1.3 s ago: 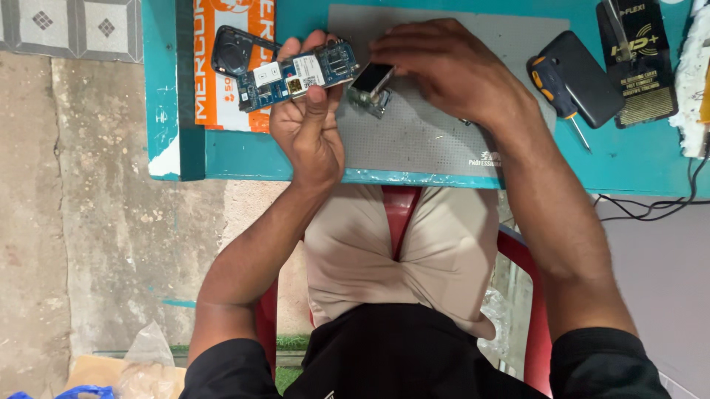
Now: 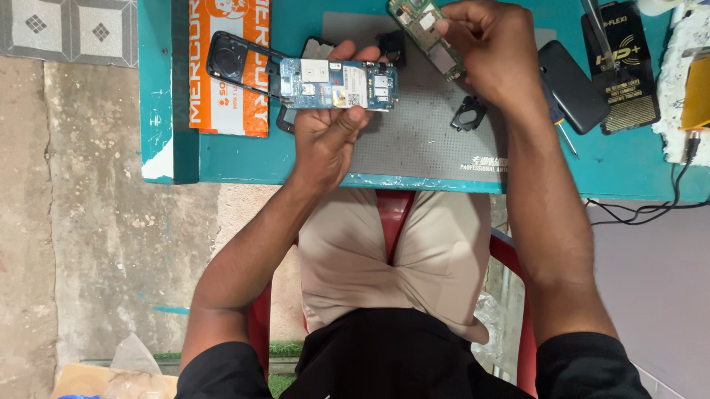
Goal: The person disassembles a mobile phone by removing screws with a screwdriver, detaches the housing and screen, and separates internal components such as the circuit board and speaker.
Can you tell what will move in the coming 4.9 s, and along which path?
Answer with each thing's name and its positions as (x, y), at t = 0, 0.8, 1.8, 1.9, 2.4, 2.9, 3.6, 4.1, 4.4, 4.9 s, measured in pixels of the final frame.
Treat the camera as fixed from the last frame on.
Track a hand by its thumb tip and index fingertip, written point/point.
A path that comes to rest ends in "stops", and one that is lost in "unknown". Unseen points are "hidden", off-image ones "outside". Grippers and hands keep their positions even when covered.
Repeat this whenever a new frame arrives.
blue phone circuit board: (338, 85) (340, 95) (360, 113) (360, 113) (361, 113) (356, 109) (359, 113) (361, 114) (364, 116) (367, 132)
left hand: (362, 108)/(347, 47) (367, 123)/(353, 59) (381, 143)/(375, 89) (382, 143)/(375, 88) (381, 141)/(374, 88) (380, 139)/(373, 83) (387, 140)/(381, 83) (386, 143)/(384, 84) (386, 145)/(386, 89) (394, 157)/(397, 105)
right hand: (440, 21)/(437, 20) (447, 30)/(453, 23) (445, 35)/(454, 28) (445, 35)/(454, 27) (444, 35)/(453, 32) (443, 21)/(454, 8) (410, 91)/(419, 77) (417, 85)/(425, 80) (419, 84)/(428, 82) (425, 106)/(434, 87)

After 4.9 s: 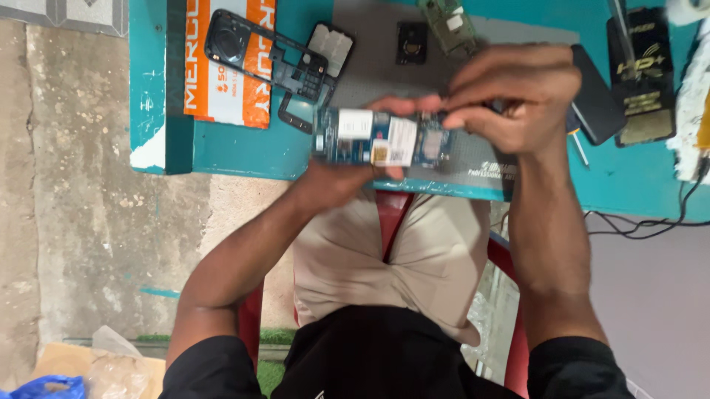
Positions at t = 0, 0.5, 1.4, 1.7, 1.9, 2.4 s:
blue phone circuit board: (380, 139) (432, 237) (446, 243) (446, 240) stops
left hand: (407, 167)/(414, 113) (452, 279)/(481, 220) (458, 264)/(498, 220) (458, 275)/(497, 217) (464, 275)/(494, 216) (458, 277)/(488, 218)
right hand: (443, 115)/(455, 96) (530, 223)/(527, 216) (544, 224)/(539, 230) (545, 219)/(535, 228) (545, 216)/(536, 231) (542, 220)/(533, 235)

